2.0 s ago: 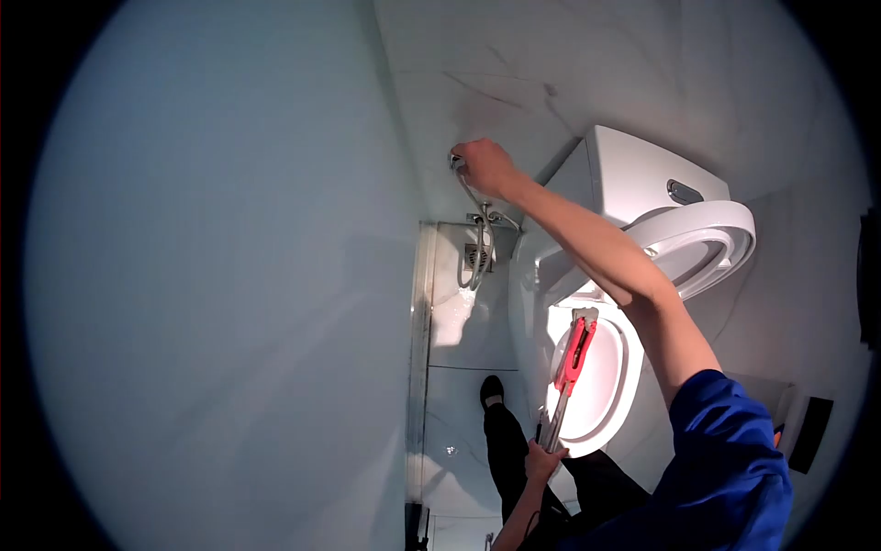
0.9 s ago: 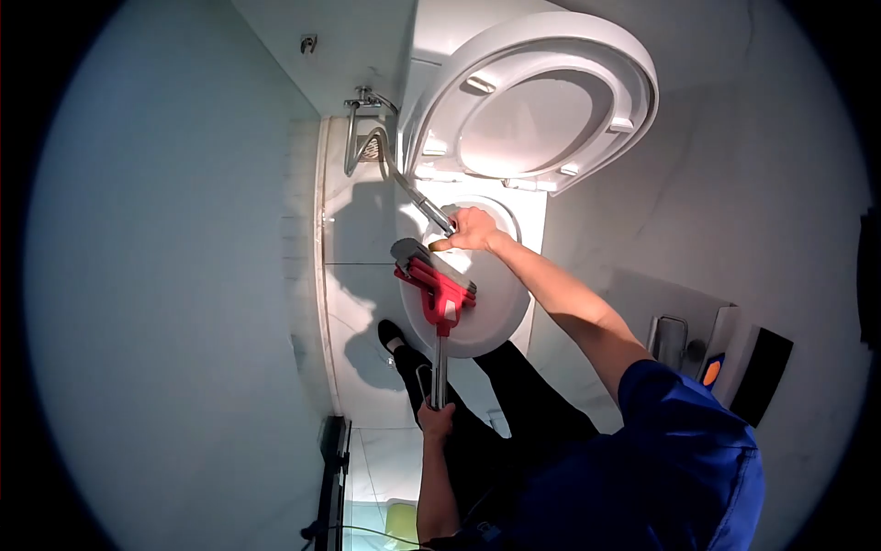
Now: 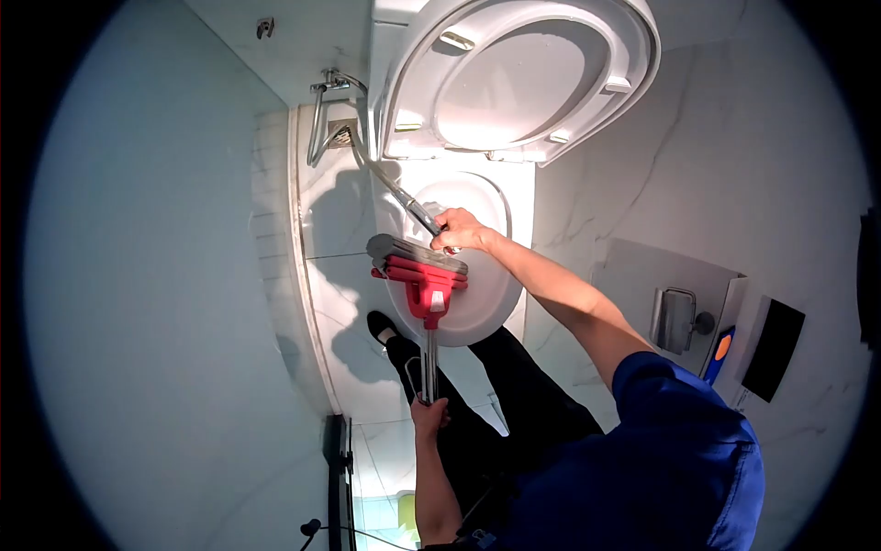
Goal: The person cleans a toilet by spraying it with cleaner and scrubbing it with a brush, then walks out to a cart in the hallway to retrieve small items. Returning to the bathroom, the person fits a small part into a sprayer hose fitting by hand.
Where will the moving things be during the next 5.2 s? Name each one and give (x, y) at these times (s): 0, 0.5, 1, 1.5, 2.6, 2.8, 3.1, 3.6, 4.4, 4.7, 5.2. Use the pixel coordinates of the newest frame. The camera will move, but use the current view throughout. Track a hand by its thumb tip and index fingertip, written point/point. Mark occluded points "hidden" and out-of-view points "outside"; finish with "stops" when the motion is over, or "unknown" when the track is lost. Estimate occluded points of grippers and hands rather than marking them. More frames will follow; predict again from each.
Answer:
chrome bidet sprayer with hose: (425, 219) (446, 235) (462, 241) (455, 239) (262, 186) (365, 125) (472, 135) (580, 162) (522, 273) stops
red sponge mop: (429, 295) (428, 297) (427, 299) (426, 296) (448, 343) (448, 343) (448, 343) (448, 343) (429, 272) (437, 265) (437, 265)
left hand: (444, 400)/(436, 398) (442, 403)/(433, 398) (442, 403)/(433, 399) (443, 401)/(433, 396) (363, 184)/(382, 157) (424, 148)/(427, 130) (489, 165)/(460, 163) (564, 187)/(537, 187) (458, 381)/(450, 367) (448, 433)/(437, 418) (496, 491)/(506, 478)
right hand: (436, 247)/(444, 241) (465, 259)/(471, 250) (475, 265)/(481, 260) (478, 271)/(477, 251) (271, 279)/(273, 149) (386, 198)/(385, 101) (503, 196)/(492, 131) (625, 195)/(605, 167) (542, 284)/(539, 282) (557, 347)/(557, 351) (514, 473)/(521, 443)

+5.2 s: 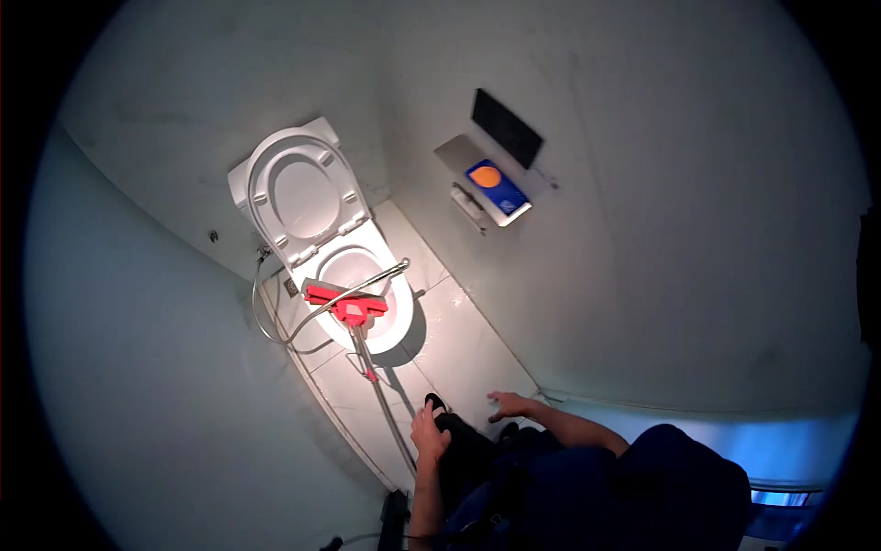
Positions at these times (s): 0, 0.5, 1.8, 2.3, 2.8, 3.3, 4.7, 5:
left hand: (441, 425)/(432, 403) (548, 453)/(544, 444) (719, 433)/(717, 429) (753, 435)/(751, 433) (764, 447)/(763, 446) (787, 466)/(786, 467) (790, 504)/(792, 504) (792, 502)/(793, 503)
right hand: (489, 422)/(486, 396) (584, 464)/(584, 458) (663, 479)/(657, 481) (710, 463)/(706, 465) (747, 482)/(745, 482) (783, 509)/(785, 510) (787, 514)/(789, 515) unknown

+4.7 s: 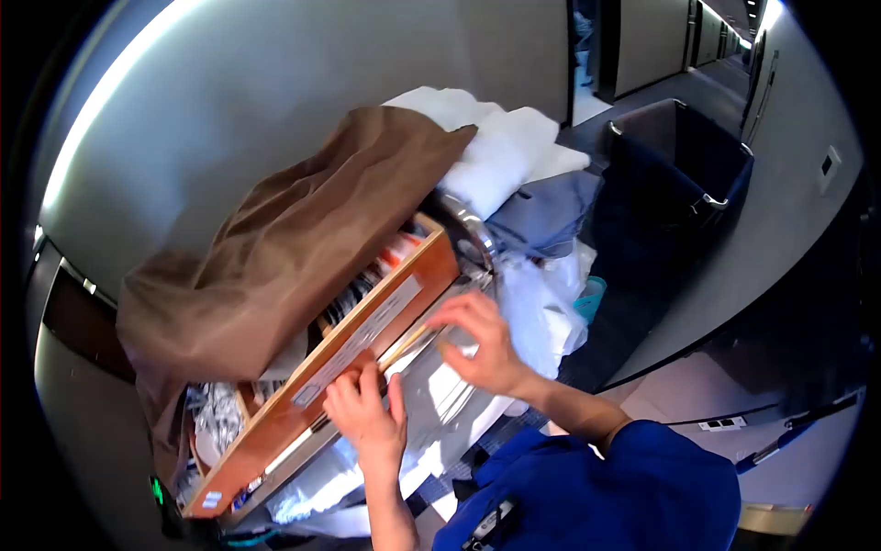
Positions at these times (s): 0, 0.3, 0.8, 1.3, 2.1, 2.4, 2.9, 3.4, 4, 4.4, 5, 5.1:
wooden pencil: (403, 347) (365, 364) (312, 357) (318, 361) (300, 355) (300, 354) (296, 356) (309, 361) (311, 368) (311, 367) (317, 361) (317, 362)
orange wooden amenity tray: (325, 372) (325, 372) (326, 366) (326, 375) (315, 369) (314, 369) (310, 364) (311, 377) (261, 433) stops
left hand: (390, 377)/(373, 368) (369, 381)/(360, 367) (309, 367)/(290, 370) (314, 366)/(285, 384) (295, 354)/(269, 374) (294, 355)/(268, 372) (292, 355)/(264, 377) (296, 361)/(274, 379) (306, 360)/(279, 387) (301, 361)/(273, 384) (301, 361)/(278, 379) (303, 363)/(279, 380)
right hand: (447, 345)/(437, 327) (457, 338)/(447, 319) (472, 290)/(462, 282) (477, 302)/(470, 288) (474, 289)/(464, 276) (467, 299)/(454, 289) (431, 329)/(430, 323) (440, 336)/(439, 332) (363, 427)/(349, 416) (350, 438)/(340, 434) (331, 464)/(319, 451) (328, 466)/(315, 453)

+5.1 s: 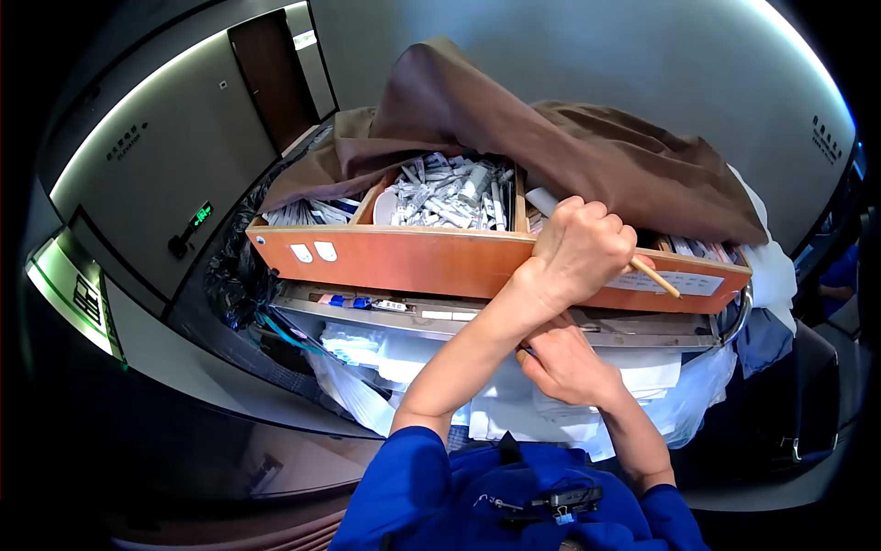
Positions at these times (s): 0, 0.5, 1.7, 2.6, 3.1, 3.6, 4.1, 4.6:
wooden pencil: (652, 275) (651, 287) (704, 324) hidden hidden hidden hidden hidden
orange wooden amenity tray: (482, 264) (510, 274) (657, 300) (657, 300) (657, 300) hidden hidden hidden
small thin metal tool: hidden hidden (732, 326) (653, 544) outside hidden hidden hidden
left hand: (636, 264)/(603, 253) (646, 274)/(606, 265) (685, 328)/(693, 319) unknown
right hand: (526, 360)/(521, 338) (536, 374)/(529, 340) (731, 356)/(739, 342) (651, 541)/(657, 537) outside unknown

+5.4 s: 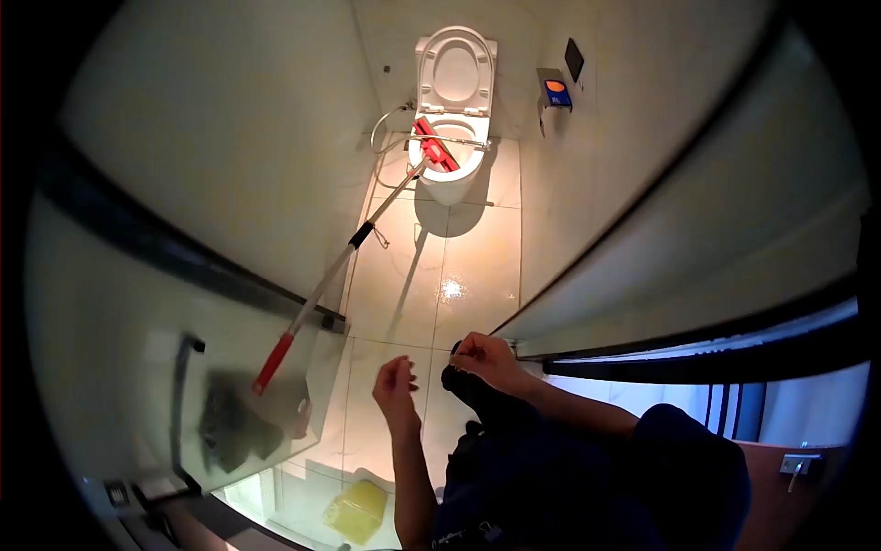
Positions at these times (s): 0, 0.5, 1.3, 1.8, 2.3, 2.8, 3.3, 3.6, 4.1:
chrome bidet sprayer with hose: (472, 143) (472, 143) (472, 143) (475, 121) (446, 34) (473, 38) (478, 59) (481, 67) (479, 67)
small thin metal tool: hidden hidden (511, 197) (500, 170) (456, 13) (479, 26) (481, 40) (482, 48) (479, 52)
left hand: (402, 362)/(406, 359) (375, 229)/(376, 232) (471, 138)/(473, 130) (477, 122)/(477, 120) (452, 31)/(445, 38) (479, 36)/(478, 33) (485, 57)/(480, 60) (486, 67)/(485, 66) (483, 66)/(478, 67)
right hand: (453, 361)/(460, 360) (446, 226)/(452, 224) (514, 194)/(518, 199) (504, 168)/(508, 170) (459, 13)/(463, 13) (481, 25)/(483, 26) (485, 39)/(486, 37) (486, 47)/(485, 46) (483, 51)/(482, 51)

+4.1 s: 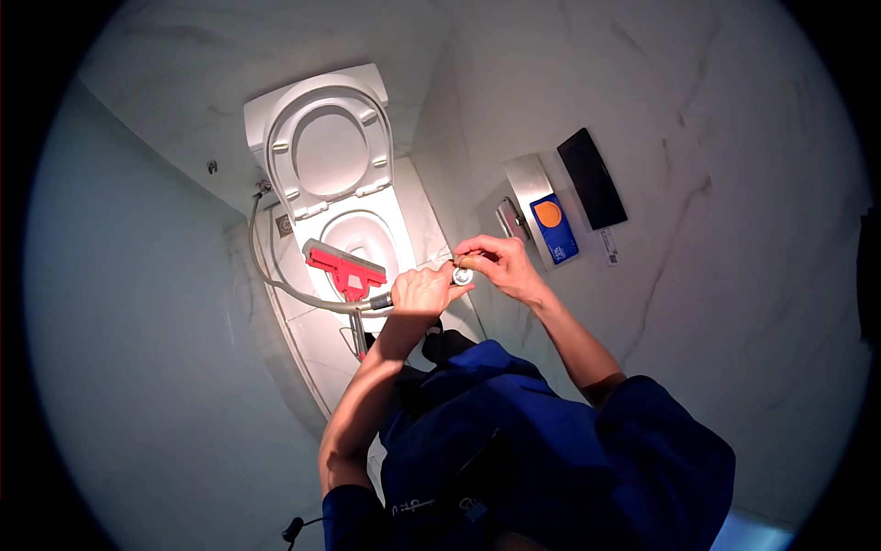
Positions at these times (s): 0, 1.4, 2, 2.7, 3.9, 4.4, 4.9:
chrome bidet sprayer with hose: (456, 278) (449, 274) (450, 272) (449, 271) (444, 262) (444, 262) (439, 256)
small thin metal tool: (456, 262) (449, 255) (449, 255) (445, 253) (443, 244) (433, 249) (447, 240)
left hand: (470, 287)/(448, 270) (462, 284)/(442, 267) (462, 285)/(437, 270) (462, 284)/(438, 270) (458, 275)/(433, 263) (456, 274)/(432, 264) (453, 265)/(430, 249)
right hand: (467, 259)/(460, 253) (460, 253)/(454, 247) (459, 250)/(453, 248) (451, 249)/(448, 243) (447, 242)/(445, 238) (444, 242)/(438, 236) (455, 236)/(450, 229)

